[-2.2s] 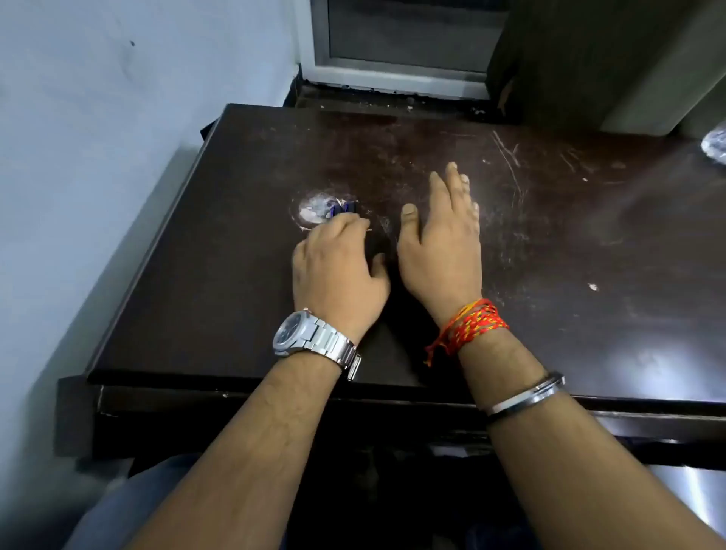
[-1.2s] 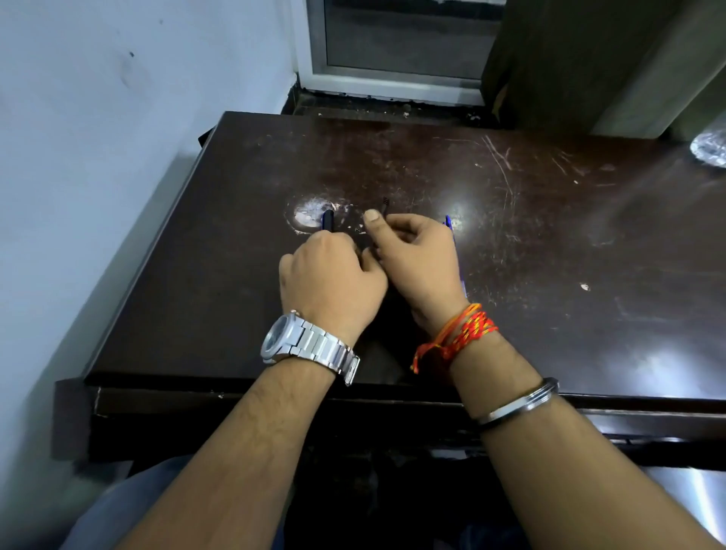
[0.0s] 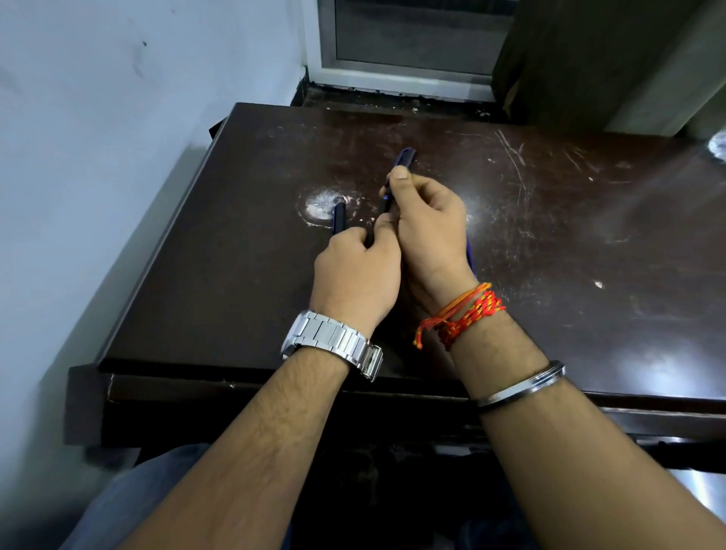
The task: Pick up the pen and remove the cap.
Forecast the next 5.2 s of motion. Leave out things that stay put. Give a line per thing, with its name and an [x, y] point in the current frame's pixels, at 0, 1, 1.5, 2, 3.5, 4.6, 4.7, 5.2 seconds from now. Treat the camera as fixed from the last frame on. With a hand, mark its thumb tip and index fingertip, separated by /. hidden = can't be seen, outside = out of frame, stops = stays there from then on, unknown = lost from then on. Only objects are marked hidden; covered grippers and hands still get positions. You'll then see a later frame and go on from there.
black pen barrel: [382, 221] [363, 228] [370, 233] [368, 230] [366, 234] [379, 254] [366, 241] [353, 247]
black pen cap with blue clip: [404, 162] hidden hidden hidden hidden hidden hidden [361, 238]
black pen grip with blue tip: hidden [366, 189] [370, 194] [366, 190] [366, 196] [431, 156] [404, 187] [366, 231]
blue ink refill: hidden hidden hidden hidden hidden [386, 220] [370, 208] [354, 209]
left hand: [383, 207]/[383, 262] [375, 233]/[369, 231] [371, 243]/[374, 244] [368, 238]/[371, 238] [372, 244]/[372, 246] [387, 257]/[381, 264] [375, 246]/[366, 255] [360, 242]/[345, 252]
right hand: [396, 172]/[385, 196] [366, 173]/[366, 211] [369, 192]/[353, 211] [374, 194]/[368, 187] [373, 192]/[380, 184] [430, 161]/[442, 162] [405, 184]/[412, 188] [377, 224]/[376, 234]

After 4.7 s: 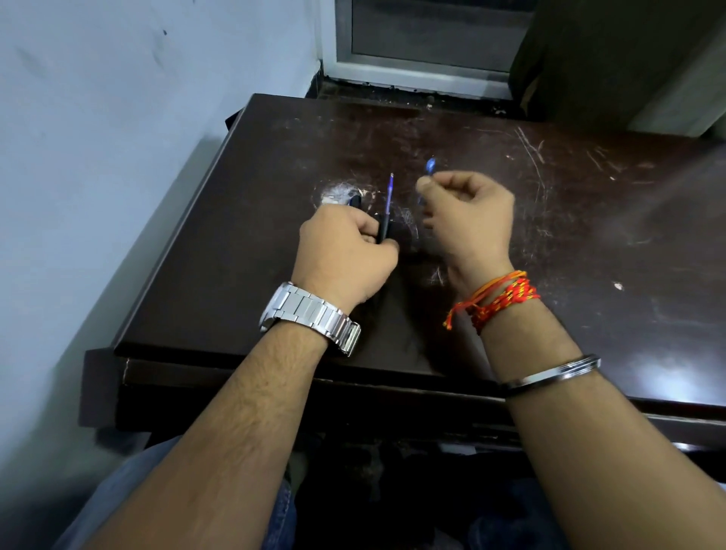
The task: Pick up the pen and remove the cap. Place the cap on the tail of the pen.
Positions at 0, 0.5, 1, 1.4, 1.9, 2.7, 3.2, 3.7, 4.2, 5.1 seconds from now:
black pen barrel: [382, 235] [368, 241] [371, 239] [374, 238] [371, 238] [351, 233] [353, 234] [379, 241] [381, 242] [402, 262]
black pen grip with blue tip: [428, 178] [387, 223] [449, 208] stops
blue ink refill: [388, 201] [370, 202] [374, 200] [377, 202] [448, 174] [366, 242] [374, 252] [374, 252] [374, 252] hidden
blue ink refill: [476, 236] [476, 236] [476, 236] [476, 236] [476, 236] [476, 236] [476, 236] [476, 236] [478, 258] [460, 177]
left hand: [391, 240]/[382, 248] [376, 236]/[361, 245] [382, 236]/[366, 244] [387, 237]/[379, 245] [370, 249]/[368, 249] [352, 240]/[352, 244] [356, 237]/[349, 243] [397, 234]/[381, 237] [399, 234]/[382, 228] [421, 258]/[405, 249]
right hand: [423, 178]/[430, 182] [392, 219]/[392, 228] [420, 195]/[411, 220] [371, 200]/[379, 228] [456, 159]/[451, 166] [362, 227]/[371, 224] [429, 195]/[425, 209] [471, 220]/[469, 223] [473, 232]/[489, 228] [467, 154]/[458, 176]

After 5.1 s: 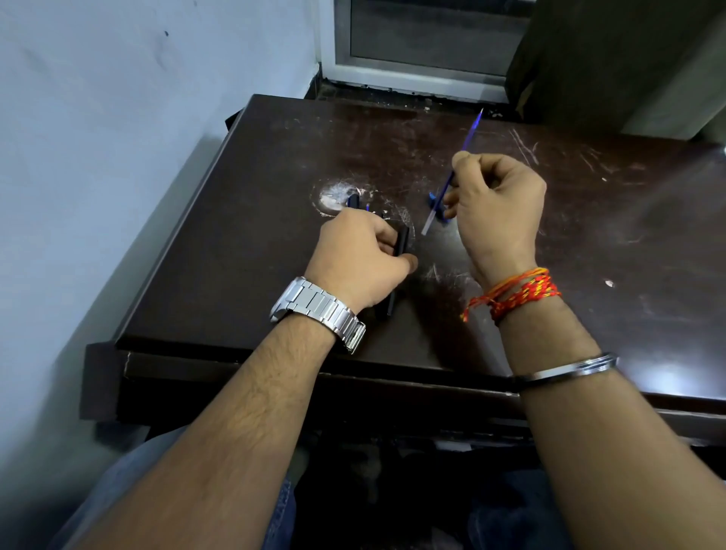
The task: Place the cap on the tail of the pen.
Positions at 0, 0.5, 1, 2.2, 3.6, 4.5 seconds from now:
black pen barrel: [398, 259] [404, 252] [399, 242] [400, 248] [388, 226] [389, 220]
black pen grip with blue tip: [436, 204] [437, 204] [437, 203] [428, 160] [396, 176] [396, 178]
blue ink refill: [453, 172] [424, 182] [402, 200] [412, 205] hidden hidden
left hand: [417, 254]/[401, 245] [421, 255]/[411, 251] [415, 241]/[403, 243] [420, 249]/[408, 244] [411, 228]/[400, 223] [405, 213]/[397, 213]
right hand: [461, 153]/[453, 175] [421, 172]/[421, 195] [441, 222]/[440, 212] [419, 175]/[415, 165] [395, 176]/[411, 189] [379, 194]/[394, 184]

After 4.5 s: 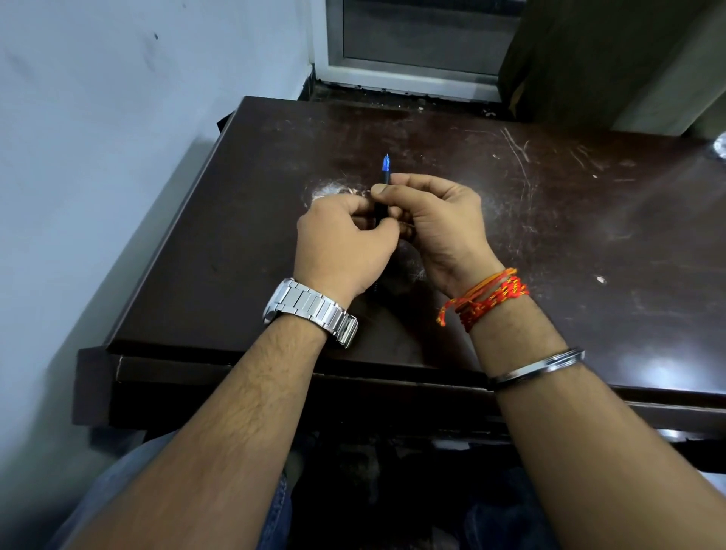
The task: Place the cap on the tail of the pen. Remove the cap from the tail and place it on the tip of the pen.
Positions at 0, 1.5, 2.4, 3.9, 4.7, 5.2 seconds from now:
black pen barrel: [380, 220] [385, 224] [380, 221] [353, 218] [399, 239] [395, 234]
black pen cap with blue clip: hidden hidden hidden [381, 224] [445, 150] [408, 167]
black pen grip with blue tip: [386, 178] [389, 182] [385, 182] [351, 184] [405, 209] hidden
left hand: [396, 213]/[389, 212] [401, 227]/[385, 219] [397, 216]/[385, 224] [365, 210]/[360, 222] [413, 243]/[400, 246] [411, 232]/[401, 239]
right hand: [370, 194]/[385, 184] [373, 187]/[390, 186] [370, 196]/[372, 195] [383, 229]/[383, 227] [431, 159]/[427, 163] [401, 176]/[394, 178]

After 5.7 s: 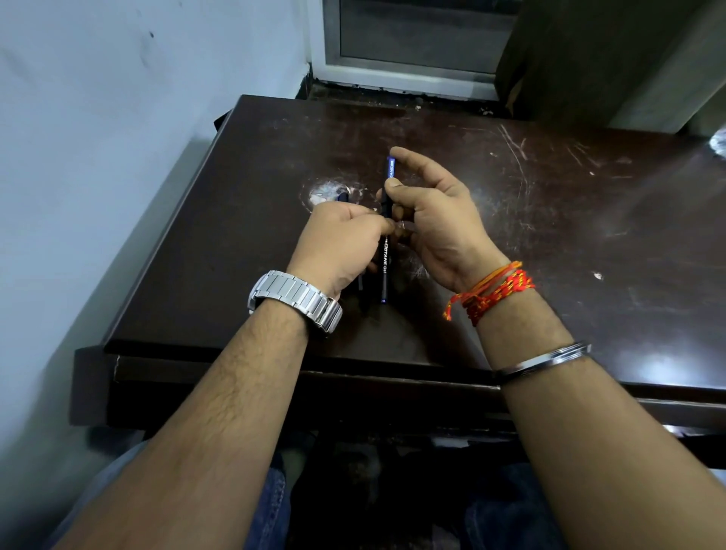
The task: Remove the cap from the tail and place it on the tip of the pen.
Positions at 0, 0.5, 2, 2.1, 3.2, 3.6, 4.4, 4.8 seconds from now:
black pen barrel: [386, 249] [384, 247] [407, 235] [424, 239] [458, 255] [452, 254] hidden hidden
black pen cap with blue clip: [390, 174] [393, 176] [406, 197] [425, 197] [455, 211] [450, 210] hidden hidden
black pen with blue tip: [343, 197] [343, 197] [343, 197] [343, 197] [343, 197] [343, 197] [356, 217] [385, 213]
black pen cap: [343, 197] [343, 197] [343, 197] [343, 197] [343, 197] [343, 197] [361, 187] [401, 169]
left hand: [398, 224]/[405, 231] [393, 217]/[400, 220] [416, 244]/[415, 234] [418, 238]/[411, 232] [393, 231]/[381, 219] [391, 228]/[379, 220] [358, 221]/[353, 233] [388, 207]/[390, 206]
right hand: [386, 188]/[384, 154] [386, 191]/[388, 160] [399, 210]/[408, 234] [416, 207]/[428, 230] [452, 229]/[465, 223] [446, 225]/[466, 223] [388, 192]/[400, 218] [383, 176]/[386, 198]

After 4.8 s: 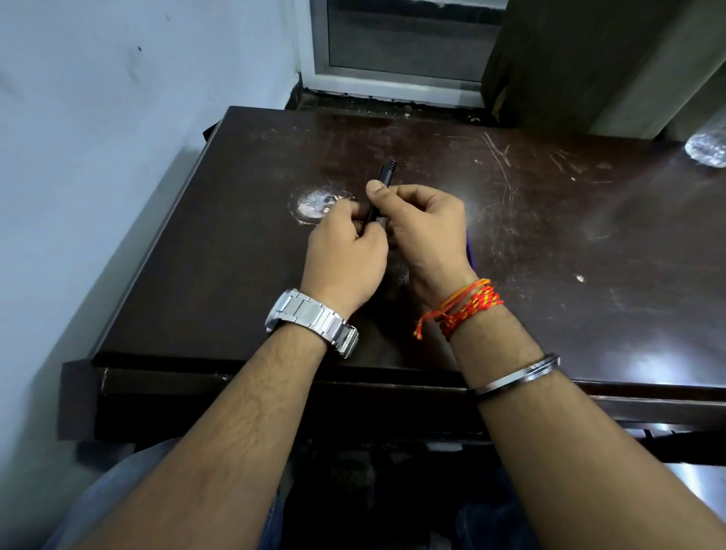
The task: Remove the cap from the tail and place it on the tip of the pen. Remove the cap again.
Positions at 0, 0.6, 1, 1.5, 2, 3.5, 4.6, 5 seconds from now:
black pen with blue tip: [370, 221] [367, 224] [324, 202] [349, 225] [340, 219] [369, 227] stops
black pen cap: [385, 178] [384, 175] [412, 171] [406, 223] [368, 231] hidden hidden hidden
left hand: [374, 215]/[376, 214] [376, 203]/[378, 243] [336, 197]/[339, 228] [369, 208]/[360, 216] [357, 207]/[352, 218] [375, 230]/[374, 227] [373, 232]/[371, 233] [377, 237]/[375, 239]
right hand: [369, 185]/[372, 206] [370, 180]/[370, 204] [401, 176]/[403, 200] [399, 226]/[412, 235] [365, 233]/[377, 246] [372, 197]/[385, 182] [371, 184]/[384, 183] [373, 183]/[383, 185]

